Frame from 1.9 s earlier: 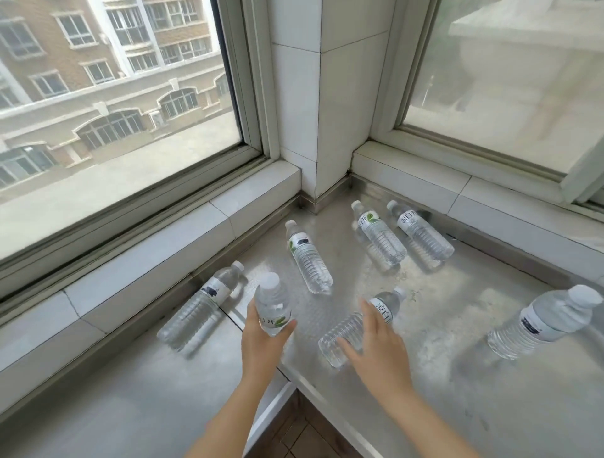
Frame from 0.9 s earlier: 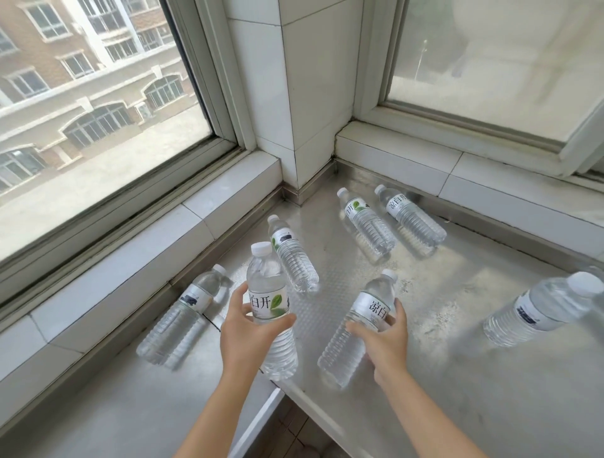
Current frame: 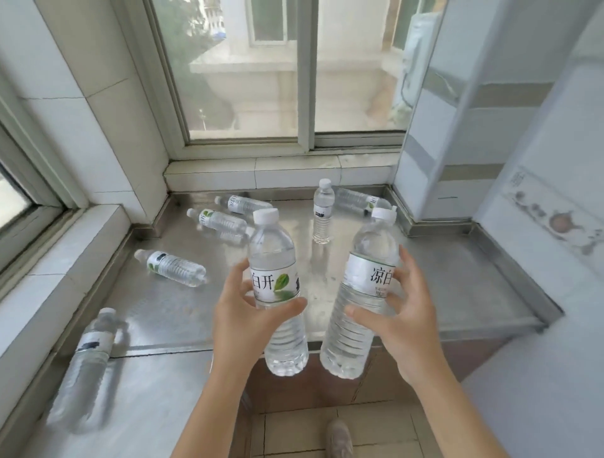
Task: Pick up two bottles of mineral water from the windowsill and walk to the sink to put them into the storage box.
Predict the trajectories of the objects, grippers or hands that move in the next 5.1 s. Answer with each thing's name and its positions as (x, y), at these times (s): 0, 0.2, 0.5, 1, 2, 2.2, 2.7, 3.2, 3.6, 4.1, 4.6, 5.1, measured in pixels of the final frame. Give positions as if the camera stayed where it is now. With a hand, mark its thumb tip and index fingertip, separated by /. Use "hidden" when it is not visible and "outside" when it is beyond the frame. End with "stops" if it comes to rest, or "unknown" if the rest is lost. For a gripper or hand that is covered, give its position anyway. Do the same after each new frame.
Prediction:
clear water bottle with white cap: (277, 297) (356, 325) outside hidden hidden hidden hidden hidden hidden hidden hidden hidden
clear water bottle with white cap: (362, 295) (460, 354) outside hidden hidden hidden hidden hidden hidden hidden hidden hidden
left hand: (307, 305)/(262, 260) (388, 344)/(343, 275) outside unknown
right hand: (345, 314)/(395, 246) (434, 373)/(510, 300) outside unknown

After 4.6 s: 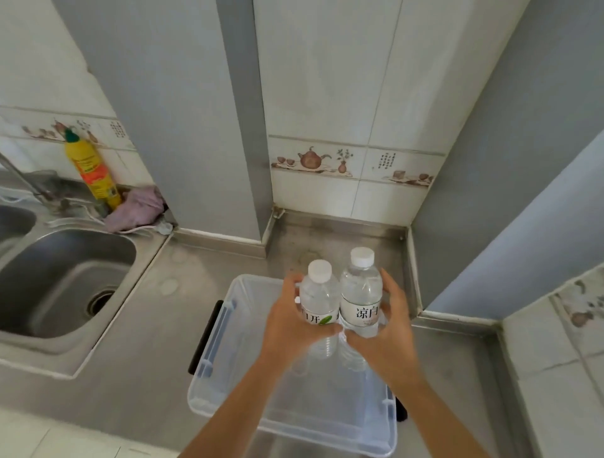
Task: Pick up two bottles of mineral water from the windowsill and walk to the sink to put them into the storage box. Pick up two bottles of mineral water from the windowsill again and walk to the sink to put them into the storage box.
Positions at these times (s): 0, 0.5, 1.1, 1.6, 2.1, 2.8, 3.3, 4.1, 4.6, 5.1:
clear water bottle with white cap: (320, 310) (321, 302) (325, 312) (340, 343) hidden hidden hidden hidden hidden hidden
left hand: (342, 332)/(313, 286) (342, 329)/(318, 285) (350, 325)/(320, 280) outside/(457, 424) unknown
right hand: (341, 329)/(370, 272) (341, 322)/(374, 282) (386, 335)/(396, 309) outside unknown

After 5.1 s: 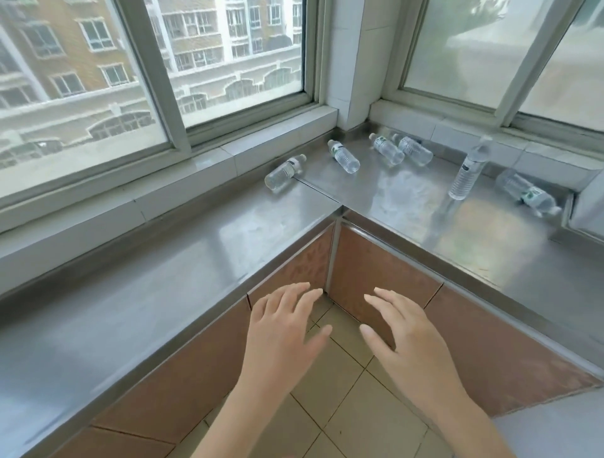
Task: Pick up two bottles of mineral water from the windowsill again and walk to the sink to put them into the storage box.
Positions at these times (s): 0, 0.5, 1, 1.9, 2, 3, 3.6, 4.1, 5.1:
clear water bottle with white cap: (285, 173) (285, 173) (285, 173) (302, 165) (307, 160) (268, 146) (146, 261) outside hidden
clear water bottle with white cap: (343, 157) (343, 157) (343, 157) (343, 155) (343, 156) (298, 138) (193, 197) outside hidden
left hand: (327, 328)/(319, 298) (325, 211)/(318, 195) (312, 177)/(304, 164) (310, 167)/(299, 156) (316, 162)/(304, 151) (283, 145)/(258, 134) (176, 237)/(103, 255) outside unknown
right hand: (365, 328)/(364, 299) (356, 204)/(356, 191) (333, 161)/(332, 157) (342, 158)/(346, 149) (341, 158)/(345, 149) (300, 143)/(296, 122) (211, 215)/(179, 175) outside unknown

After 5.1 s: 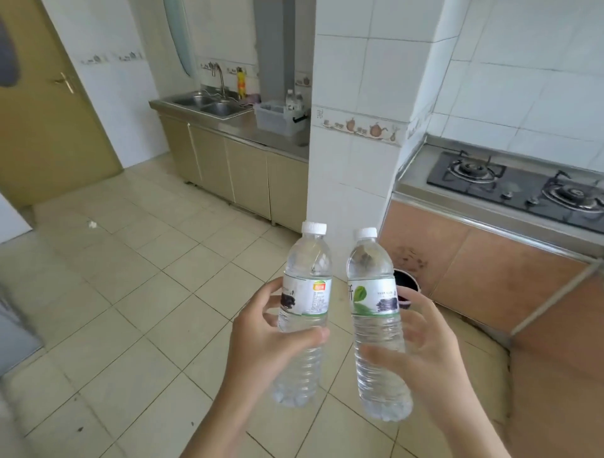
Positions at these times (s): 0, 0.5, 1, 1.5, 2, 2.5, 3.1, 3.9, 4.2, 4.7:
clear water bottle with white cap: (304, 315) (257, 189) (243, 139) (231, 106) (254, 92) (275, 77) (285, 98) (287, 105) (283, 94) (281, 90)
clear water bottle with white cap: (377, 325) (299, 198) (272, 143) (258, 116) (277, 105) (291, 90) (297, 106) stops
left hand: (328, 336)/(298, 282) (271, 199)/(251, 177) (254, 143)/(237, 133) (240, 111)/(230, 102) (261, 96)/(254, 90) (281, 85)/(275, 76) (288, 106)/(286, 99) (291, 112)/(288, 106) (289, 100)/(287, 94) (291, 97)/(296, 97)
right hand: (359, 358)/(387, 292) (288, 210)/(302, 174) (269, 151)/(272, 127) (251, 120)/(259, 102) (270, 105)/(281, 93) (283, 92)/(294, 79) (286, 105)/(299, 98) (288, 104)/(298, 99) (289, 100)/(298, 98) (288, 90)/(298, 94)

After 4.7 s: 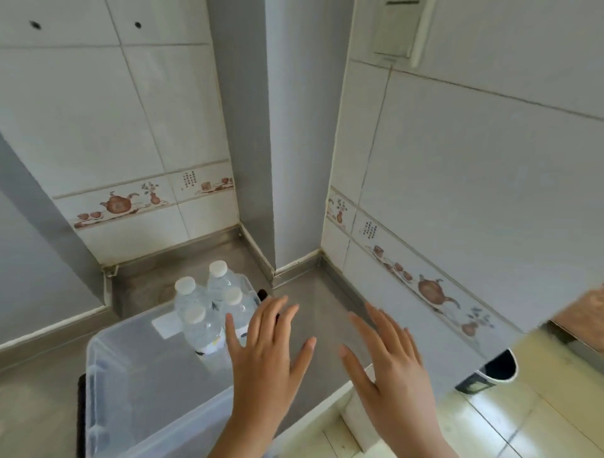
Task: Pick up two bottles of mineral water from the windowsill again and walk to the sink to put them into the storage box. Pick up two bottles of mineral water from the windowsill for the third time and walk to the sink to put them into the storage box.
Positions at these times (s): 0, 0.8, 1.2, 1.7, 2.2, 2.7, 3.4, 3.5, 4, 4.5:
left hand: (311, 337)/(296, 313) outside outside outside outside unknown
right hand: (345, 346)/(350, 317) outside outside outside unknown

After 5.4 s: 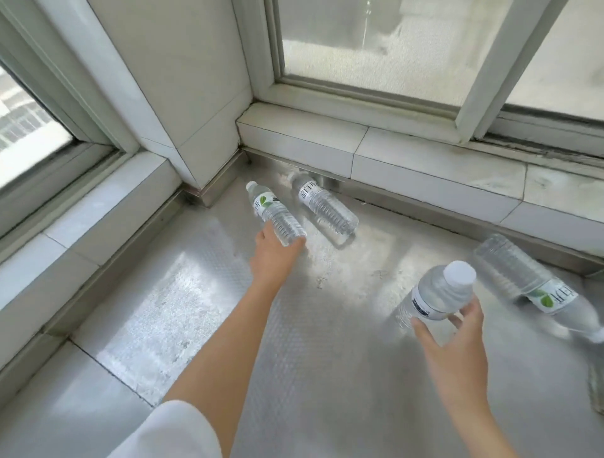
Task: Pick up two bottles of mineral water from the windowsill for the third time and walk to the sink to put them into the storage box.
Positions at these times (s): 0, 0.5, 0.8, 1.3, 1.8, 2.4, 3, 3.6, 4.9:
clear water bottle with white cap: (276, 215) (277, 218) (304, 240) (388, 292) outside hidden hidden hidden hidden
clear water bottle with white cap: (434, 297) (426, 287) (416, 286) (514, 376) hidden hidden hidden hidden hidden
left hand: (305, 235)/(270, 219) (291, 213)/(264, 200) (304, 239)/(290, 211) (390, 325)/(383, 239) outside unknown
right hand: (414, 319)/(460, 287) (398, 296)/(433, 273) (389, 298)/(432, 273) (460, 388)/(559, 379) unknown

